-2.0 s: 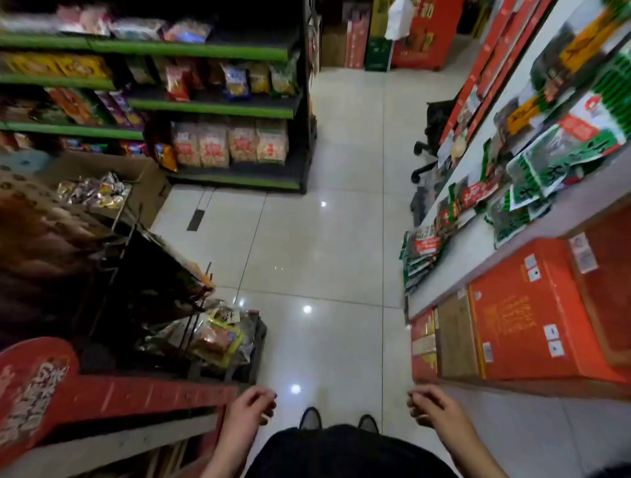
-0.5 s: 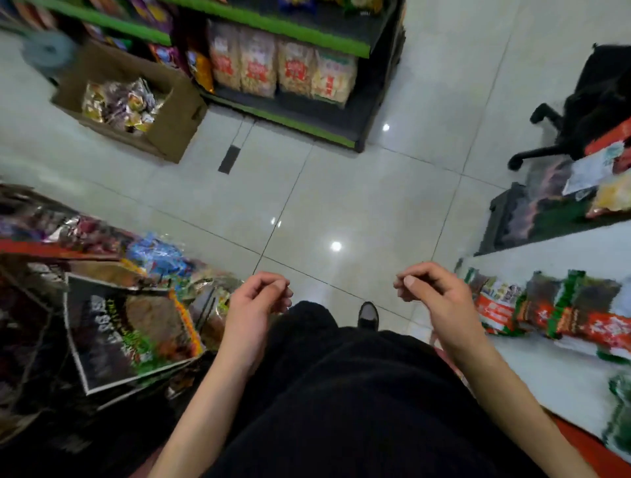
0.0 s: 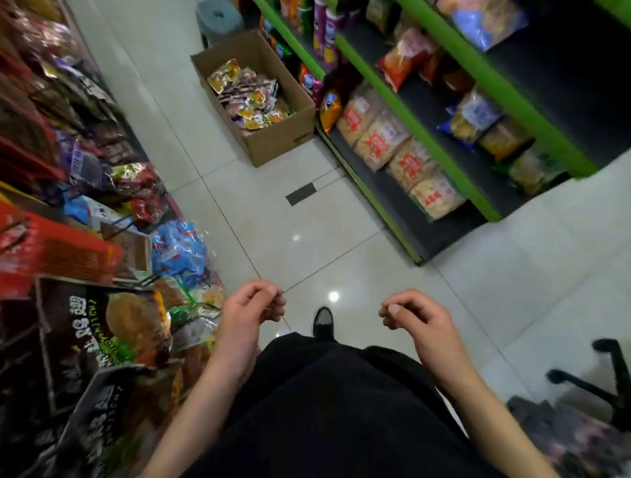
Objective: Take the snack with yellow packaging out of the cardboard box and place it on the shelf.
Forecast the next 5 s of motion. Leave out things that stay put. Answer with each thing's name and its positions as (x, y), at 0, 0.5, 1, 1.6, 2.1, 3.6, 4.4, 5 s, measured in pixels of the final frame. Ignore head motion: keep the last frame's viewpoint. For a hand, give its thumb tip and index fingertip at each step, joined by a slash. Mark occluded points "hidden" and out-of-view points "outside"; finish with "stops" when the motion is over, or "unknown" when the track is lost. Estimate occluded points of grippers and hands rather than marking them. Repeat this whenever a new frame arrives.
yellow snack pouch: hidden hidden hidden hidden hidden (220, 65) (220, 65) (219, 86)
left hand: (276, 285)/(284, 293) (170, 134)/(183, 144) (113, 54)/(116, 39) outside outside outside (226, 59)/(224, 63) (226, 82)/(227, 86)
right hand: (388, 308)/(382, 309) (316, 135)/(309, 131) outside outside outside outside (220, 61)/(220, 64) (227, 85)/(223, 90)

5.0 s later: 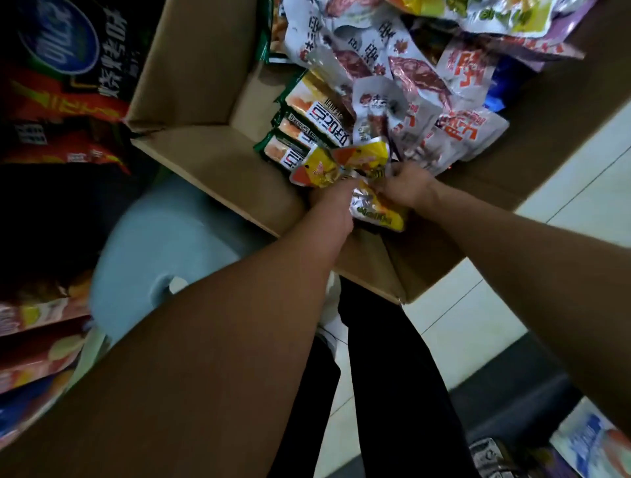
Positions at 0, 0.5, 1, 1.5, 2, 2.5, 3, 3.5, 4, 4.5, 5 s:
yellow snack pouch: (375, 202) (376, 204) (410, 43) hidden hidden hidden hidden hidden hidden hidden hidden
left hand: (366, 182)/(354, 187) (356, 180)/(362, 187) (421, 141)/(440, 137) unknown
right hand: (367, 178)/(379, 188) (355, 189)/(353, 185) (407, 127)/(404, 123) unknown

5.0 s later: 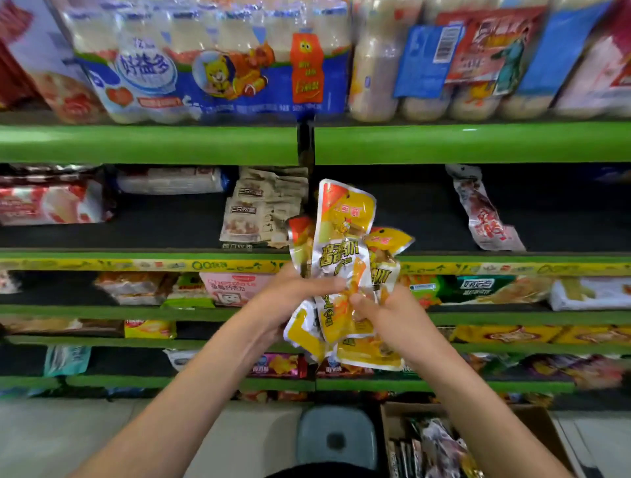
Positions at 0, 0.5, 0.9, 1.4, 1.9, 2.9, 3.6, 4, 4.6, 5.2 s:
yellow snack pouch: (381, 291) (364, 296) (368, 275) (370, 281) (375, 273) (369, 208) (372, 198) (369, 196) (390, 209) (390, 209)
yellow snack pouch: (341, 258) (280, 260) (257, 256) (276, 249) (286, 239) (276, 235) (288, 232) (307, 229) (354, 232) (397, 230)
yellow snack pouch: (306, 325) (270, 334) (250, 330) (260, 326) (264, 321) (259, 322) (262, 319) (275, 313) (317, 314) (326, 269)
yellow snack pouch: (301, 246) hidden hidden hidden hidden hidden hidden hidden hidden (296, 225)
left hand: (349, 282)/(341, 262) (294, 300)/(294, 283) (269, 294)/(271, 278) (278, 290)/(280, 260) (281, 284)/(285, 259) (278, 284)/(282, 259) (283, 284)/(285, 259) (297, 278)/(300, 256) (341, 288)/(342, 253) (336, 261)/(333, 234)
right hand: (351, 292)/(347, 305) (349, 322)/(345, 298) (363, 283)/(357, 281) (374, 268)/(375, 257) (362, 295)/(361, 257) (373, 210)/(382, 209) (327, 233)/(326, 202) (344, 219)/(340, 201) (350, 247)/(350, 256) (393, 264)/(383, 240)

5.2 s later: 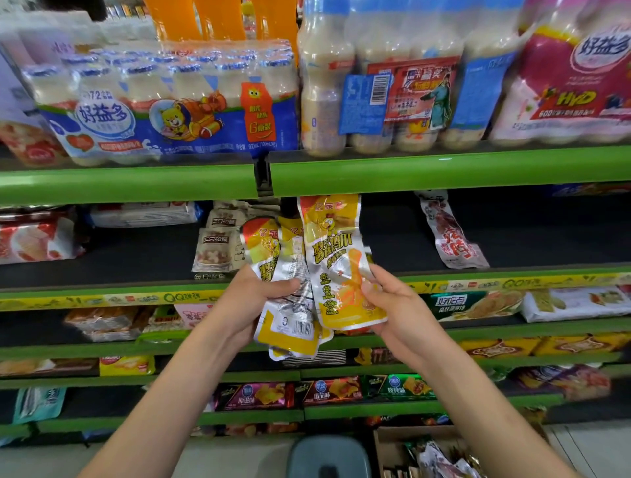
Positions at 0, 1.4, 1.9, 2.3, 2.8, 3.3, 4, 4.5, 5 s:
yellow snack pouch: (338, 261) (390, 236) (393, 229) (381, 230) (414, 237) stops
yellow snack pouch: (294, 296) (282, 291) (277, 291) (282, 295) (299, 287) (355, 283) (359, 278) (360, 279) (365, 278)
yellow snack pouch: (262, 254) (248, 257) (243, 257) (247, 258) (264, 252) (307, 285) (302, 280) stops
left hand: (302, 288)/(300, 261) (290, 289)/(285, 257) (285, 291)/(282, 262) (287, 294)/(284, 263) (305, 284)/(301, 255) (304, 251)/(310, 249) (304, 247)/(311, 246) (305, 244)/(309, 243) (305, 244)/(314, 244)
right hand: (360, 287)/(349, 264) (401, 250)/(408, 224) (367, 247)/(378, 226) (363, 257)/(368, 220) (352, 245)/(348, 238) (342, 285)/(343, 277) (362, 282)/(346, 278) (366, 291)/(347, 284) (371, 290)/(352, 282)

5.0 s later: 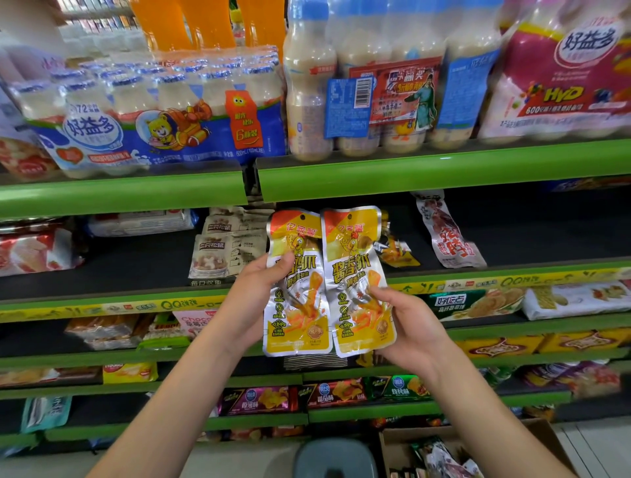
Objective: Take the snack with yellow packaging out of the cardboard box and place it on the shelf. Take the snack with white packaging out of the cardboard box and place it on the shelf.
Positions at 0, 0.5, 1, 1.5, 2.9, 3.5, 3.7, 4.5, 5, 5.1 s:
yellow snack pouch: (394, 246) (394, 246) (394, 246) (394, 246) (387, 240) (389, 243) (379, 238) hidden hidden hidden
yellow snack pouch: (357, 281) (363, 284) (410, 228) (408, 239) (412, 222) (423, 230) (423, 237) hidden hidden hidden
yellow snack pouch: (297, 283) (300, 284) (294, 288) (289, 272) (302, 241) (307, 257) (307, 257) hidden hidden hidden
left hand: (297, 248)/(307, 248) (297, 248)/(307, 247) (290, 260)/(304, 262) (297, 242)/(277, 237) (383, 254)/(379, 232) (378, 251)/(373, 231) (400, 287)/(400, 268) (428, 467)/(429, 465) outside outside
right hand: (365, 293)/(346, 285) (371, 287)/(356, 275) (423, 219)/(421, 205) (409, 223)/(407, 218) (413, 248)/(397, 233) (424, 260)/(411, 244) (439, 287)/(427, 266) outside outside outside

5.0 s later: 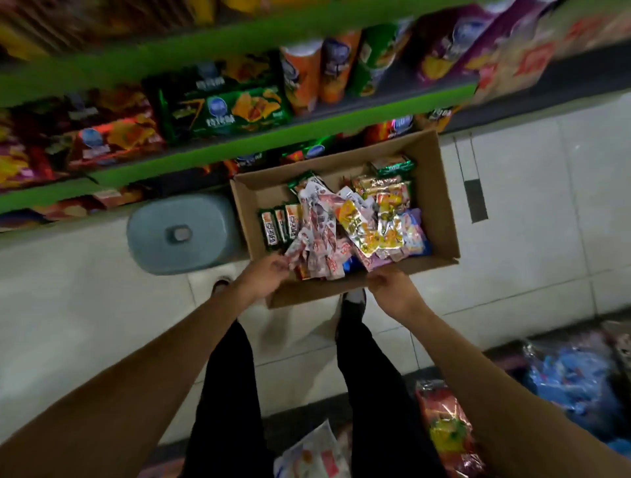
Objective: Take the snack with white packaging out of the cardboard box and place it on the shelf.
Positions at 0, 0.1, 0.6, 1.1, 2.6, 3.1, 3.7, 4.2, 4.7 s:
pair of yellow snack pouches: (373, 225) (373, 225) (373, 221) (367, 216) (307, 240) (327, 229) (331, 208) hidden hidden
white and red snack pouch: hidden hidden hidden hidden hidden (295, 278) (239, 304) outside hidden
white and red snack pouch: hidden hidden hidden hidden (312, 278) (328, 281) (321, 320) outside hidden
left hand: (288, 272)/(290, 272) (298, 272)/(299, 267) (346, 238)/(340, 239) (369, 227)/(356, 225) (310, 241)/(308, 241) (330, 230)/(321, 227) (327, 213)/(323, 191) unknown
right hand: (369, 288)/(364, 286) (375, 282)/(372, 283) (376, 235)/(396, 224) (380, 237)/(380, 231) (309, 256)/(310, 247) (325, 243)/(325, 241) (315, 248)/(318, 212) unknown

